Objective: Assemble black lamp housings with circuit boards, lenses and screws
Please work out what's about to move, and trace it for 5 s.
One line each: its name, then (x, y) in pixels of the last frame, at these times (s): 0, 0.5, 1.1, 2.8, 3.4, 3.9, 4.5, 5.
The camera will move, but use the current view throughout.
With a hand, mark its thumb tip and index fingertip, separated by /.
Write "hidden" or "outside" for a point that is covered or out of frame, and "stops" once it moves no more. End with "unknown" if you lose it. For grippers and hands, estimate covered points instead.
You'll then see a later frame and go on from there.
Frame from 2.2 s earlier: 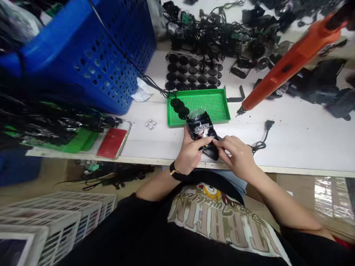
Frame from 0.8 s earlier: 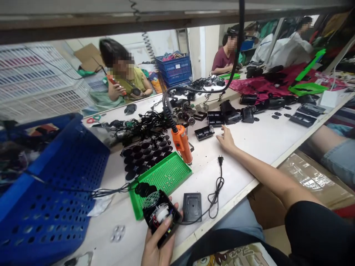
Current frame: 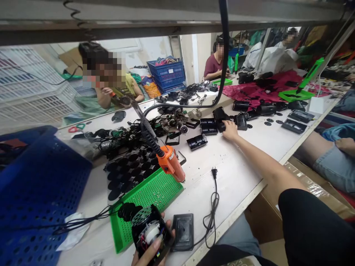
black lamp housing with wiring and power cord: (150, 243) (152, 239) (157, 244) (148, 265) (156, 259) (151, 264) outside outside
black housing cover with bracket: (239, 122) (229, 135) (241, 162) (229, 179) (231, 181) (235, 188) outside outside
right hand: (220, 128)/(222, 122) (231, 137)/(232, 135) (245, 170)/(247, 169) (223, 186)/(231, 165) (226, 192)/(233, 165) (227, 199)/(236, 170) outside/(163, 231) outside/(164, 232)

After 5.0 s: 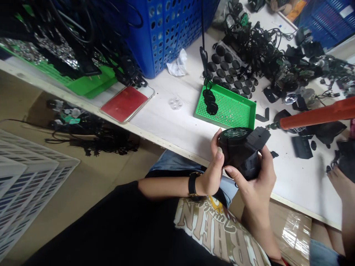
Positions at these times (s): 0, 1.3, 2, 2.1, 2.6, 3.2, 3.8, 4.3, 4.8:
black lamp housing with wiring and power cord: (233, 150) (239, 145) (239, 148) (235, 146) (230, 169) (241, 172) (249, 147) (244, 144) (244, 145)
black housing cover with bracket: (247, 151) (240, 143) (240, 146) (236, 144) (230, 161) (241, 166) (250, 145) (245, 142) (245, 143)
left hand: (218, 150)/(222, 129) (241, 139)/(239, 137) (239, 143)/(239, 139) (239, 148)/(240, 138) (225, 168)/(227, 151) (238, 182)/(232, 156) (253, 140)/(254, 142) (252, 140)/(253, 141) (256, 147)/(244, 138)
right hand: (224, 166)/(255, 141) (239, 167)/(262, 149) (241, 172)/(261, 153) (252, 171)/(266, 149) (242, 175)/(244, 144) (254, 173)/(245, 149) (274, 147)/(245, 140) (258, 151)/(241, 134) (256, 169)/(279, 141)

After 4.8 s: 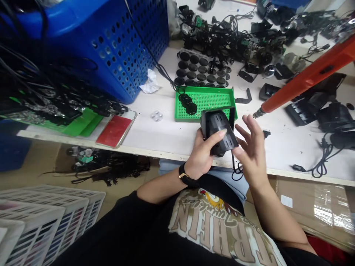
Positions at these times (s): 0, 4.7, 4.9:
assembled black lamp with cord: (339, 126) outside (353, 133)
left hand: (226, 130)/(219, 125) (347, 142)/outside (339, 143)/outside

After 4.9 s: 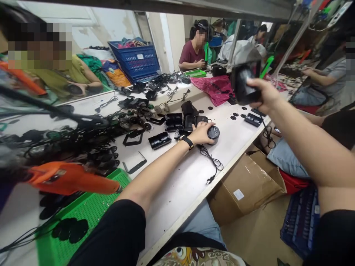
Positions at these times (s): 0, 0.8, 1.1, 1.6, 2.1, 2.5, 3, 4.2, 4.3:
black housing half shell: (160, 140) (160, 140) (159, 141) (159, 158) (149, 188) (149, 188) (149, 184) (152, 198) (152, 198)
black housing half shell: (181, 134) (181, 134) (176, 137) (179, 195) stops
pair of black housing half shells: (174, 122) (174, 122) (174, 122) (169, 137) (161, 158) (155, 172) stops
black housing half shell: (187, 108) (187, 108) (187, 108) (187, 108) (187, 108) (186, 110) (170, 129) (161, 146) (161, 146)
left hand: (214, 142)/(215, 124) (191, 158)/(186, 146) (177, 151)/(169, 139) (169, 169)/(168, 164) (160, 213)/(162, 198) (155, 230)/(160, 204) (182, 185)/(176, 168) (156, 225)/(159, 205) (153, 226)/(156, 207)

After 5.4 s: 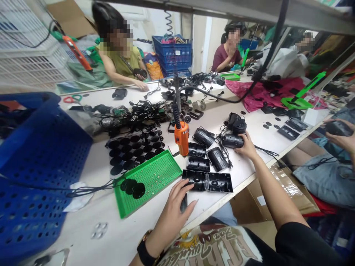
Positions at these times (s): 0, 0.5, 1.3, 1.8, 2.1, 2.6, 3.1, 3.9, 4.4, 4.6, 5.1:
black housing half shell: (194, 180) (194, 180) (194, 180) (194, 180) (194, 180) (193, 180) (181, 225) (128, 228) (128, 223) (131, 224) (131, 250)
assembled black lamp with cord: (232, 140) (233, 133) (252, 94) (208, 120) (207, 124) (207, 124) hidden hidden hidden hidden hidden
left hand: (192, 199)/(194, 187) (193, 198)/(195, 185) (188, 202)/(189, 189) (177, 216)/(175, 200) (184, 205)/(182, 191) (186, 211)/(180, 194) (156, 219)/(173, 211) (98, 251)/(111, 223) (109, 241)/(121, 221) (111, 242)/(122, 223) outside/(127, 234)
right hand: (235, 149)/(238, 136) (230, 136)/(237, 131) (246, 107)/(263, 88) (206, 125)/(214, 115) (216, 141)/(217, 133) (201, 191)/(200, 188) (198, 224)/(193, 227) (165, 215)/(164, 197) (166, 207)/(166, 191) (162, 207)/(162, 191) (103, 214)/(97, 197)

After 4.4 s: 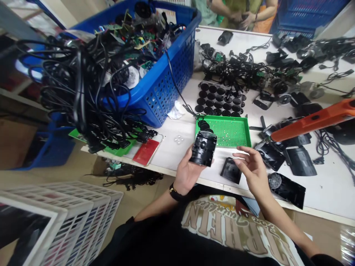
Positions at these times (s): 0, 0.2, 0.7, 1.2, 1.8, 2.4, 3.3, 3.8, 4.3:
black housing half shell: (204, 148) (204, 150) (200, 165) (188, 178) (187, 170) (189, 153) (210, 153) (223, 158) (229, 160)
circuit board with LED module and cord: hidden hidden hidden (185, 55) outside (198, 166) (219, 162) (226, 166) (226, 166)
left hand: (193, 149)/(199, 144) (192, 151)/(198, 145) (193, 169)/(199, 154) (182, 173)/(191, 170) (178, 162)/(192, 157) (184, 147)/(191, 143) (212, 141)/(219, 144) (218, 140)/(223, 137) (224, 139)/(231, 139)
right hand: (236, 160)/(241, 150) (234, 158)/(239, 147) (214, 130)/(216, 115) (163, 45)/(176, 51) unknown

